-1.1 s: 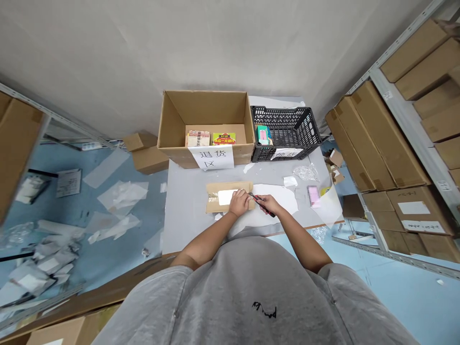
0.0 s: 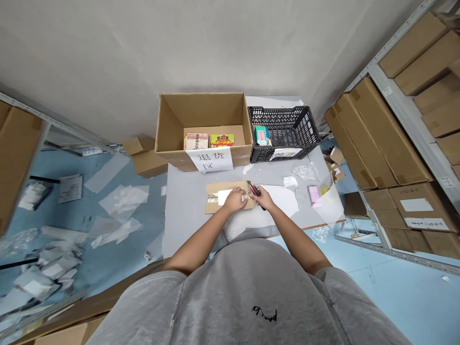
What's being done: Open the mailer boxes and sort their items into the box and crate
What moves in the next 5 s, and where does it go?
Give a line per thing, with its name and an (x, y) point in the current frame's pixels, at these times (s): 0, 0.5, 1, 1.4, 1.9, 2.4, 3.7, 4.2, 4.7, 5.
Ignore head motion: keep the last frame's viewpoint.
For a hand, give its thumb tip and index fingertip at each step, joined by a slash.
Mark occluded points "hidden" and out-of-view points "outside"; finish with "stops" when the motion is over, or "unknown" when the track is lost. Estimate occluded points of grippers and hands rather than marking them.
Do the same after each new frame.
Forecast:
red and black utility knife: (256, 192) (254, 189) (256, 201) (254, 204) (254, 205) (253, 204) (256, 188) (251, 187) (245, 188) (239, 186)
left hand: (246, 199)/(246, 196) (247, 198)/(244, 196) (241, 197)/(244, 196) (242, 198)/(244, 197) (242, 197)/(244, 198) (242, 197)/(245, 198) (223, 193)/(222, 185) (220, 191)/(212, 192) (227, 200)/(217, 189) (227, 201)/(208, 193)
right hand: (250, 194)/(251, 190) (247, 192)/(251, 190) (256, 200)/(255, 200) (251, 203)/(250, 203) (252, 204)/(250, 205) (251, 205)/(251, 206) (248, 190)/(254, 188) (246, 192)/(248, 186) (239, 195)/(240, 185) (237, 194)/(237, 183)

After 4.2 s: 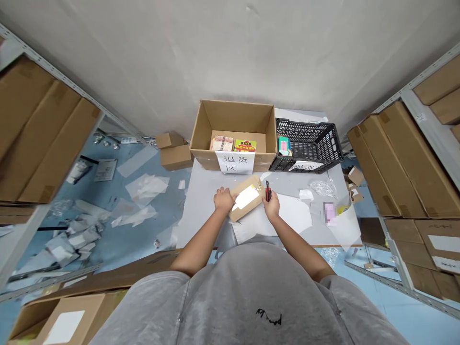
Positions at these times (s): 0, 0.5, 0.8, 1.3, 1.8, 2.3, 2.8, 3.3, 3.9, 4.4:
small cardboard mailer box: (246, 197) (247, 201) (246, 202) (247, 202) (242, 206) (240, 202) (239, 194) stops
red and black utility knife: (268, 193) (262, 194) (257, 190) (268, 209) (272, 200) (270, 199) (264, 185) (259, 202) (254, 200) (254, 199)
left hand: (239, 192)/(231, 192) (244, 202)/(236, 190) (243, 203)/(227, 192) (236, 191)/(230, 183) (224, 200)/(218, 200) (224, 204)/(211, 201) (247, 193)/(247, 181) (251, 189)/(254, 180) (254, 185)/(253, 179) (254, 181)/(250, 180)
right hand: (263, 197)/(265, 192) (256, 199)/(258, 189) (254, 198)/(255, 187) (258, 213)/(264, 210) (263, 203)/(268, 201) (261, 200)/(267, 199) (258, 191)/(261, 185) (257, 193)/(256, 197) (252, 189)/(251, 194) (256, 191)/(253, 193)

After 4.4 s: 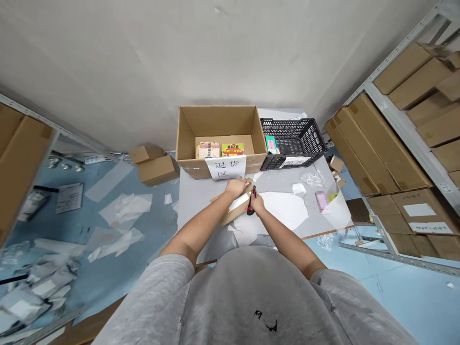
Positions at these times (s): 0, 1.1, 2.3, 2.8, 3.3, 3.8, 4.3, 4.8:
red and black utility knife: (252, 201) (258, 185) (266, 197) (268, 196) (266, 191) (275, 200) stops
left hand: (248, 184)/(244, 184) (257, 195)/(252, 192) (254, 193)/(253, 193) (253, 194)/(249, 192) (239, 199)/(236, 199) (243, 200)/(237, 198) (229, 216)/(229, 216) (224, 211)/(219, 200)
right hand: (252, 193)/(249, 196) (252, 187)/(256, 187) (260, 196)/(260, 198) (264, 195)/(263, 196) (268, 197)/(267, 189) (258, 192)/(253, 186) (258, 208)/(250, 201) (250, 203)/(245, 182)

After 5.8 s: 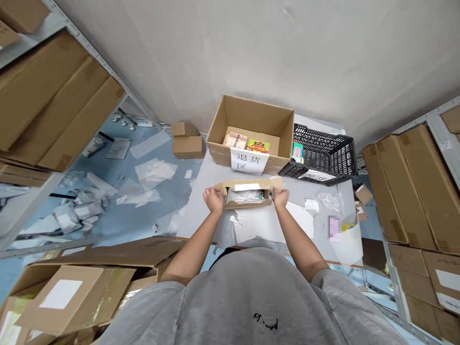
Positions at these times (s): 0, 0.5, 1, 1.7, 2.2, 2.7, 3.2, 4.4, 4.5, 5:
green and pink product carton: (262, 196) (262, 196) (262, 196) hidden hidden (247, 201) (249, 199) (249, 193) stops
left hand: (219, 193)/(219, 189) (231, 201)/(234, 183) (238, 197)/(235, 178) (235, 180)/(235, 176) (243, 204)/(243, 196) (241, 204)/(247, 194) (237, 206)/(245, 193) (238, 197)/(242, 190) (237, 195)/(240, 190) (247, 197)/(253, 189)
right hand: (276, 184)/(278, 188) (259, 198)/(260, 191) (253, 211)/(261, 182) (252, 205)/(253, 192) (248, 200)/(250, 179) (253, 204)/(256, 177) (254, 211)/(253, 181) (252, 211)/(252, 181) (251, 211)/(251, 180) (242, 199)/(249, 182)

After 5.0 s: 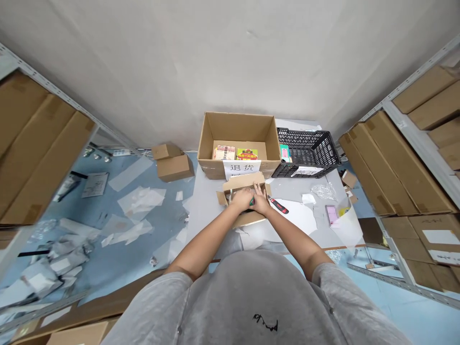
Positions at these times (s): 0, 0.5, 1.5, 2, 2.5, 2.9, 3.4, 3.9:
green and pink product carton: (251, 202) (251, 200) (250, 190) (247, 182) (247, 181) (254, 180) (255, 177) (257, 174)
left hand: (248, 205)/(252, 195) (248, 202)/(254, 196) (253, 194)/(244, 185) (235, 179)/(229, 178) (246, 179)/(243, 181) (251, 177)/(253, 177) (261, 179)/(250, 174) (266, 177)/(252, 170)
right hand: (244, 208)/(247, 190) (245, 206)/(247, 190) (250, 199)/(255, 182) (272, 185)/(266, 181) unknown

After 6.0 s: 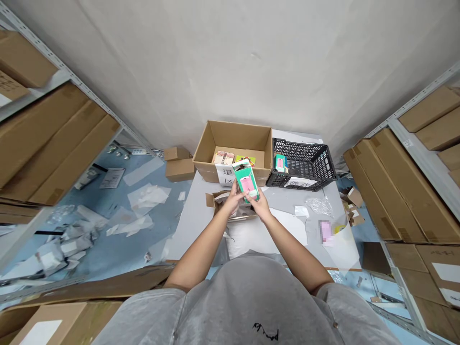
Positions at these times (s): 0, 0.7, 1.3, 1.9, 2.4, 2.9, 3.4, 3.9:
green and pink product carton: (247, 181) (253, 188) (252, 192) (257, 189) (256, 190) (256, 195) (255, 197) (255, 199)
left hand: (249, 192)/(242, 174) (254, 199)/(248, 178) (252, 173)/(255, 169) (256, 189)/(252, 171) (246, 174)/(246, 168) (247, 183)/(261, 179) (248, 185)/(264, 183) (246, 187)/(264, 181)
right hand: (244, 196)/(249, 186) (246, 204)/(250, 188) (245, 208)/(250, 190) (248, 207)/(253, 189) (247, 207)/(253, 188) (248, 211)/(252, 191) (247, 214)/(252, 194) (247, 215)/(250, 196)

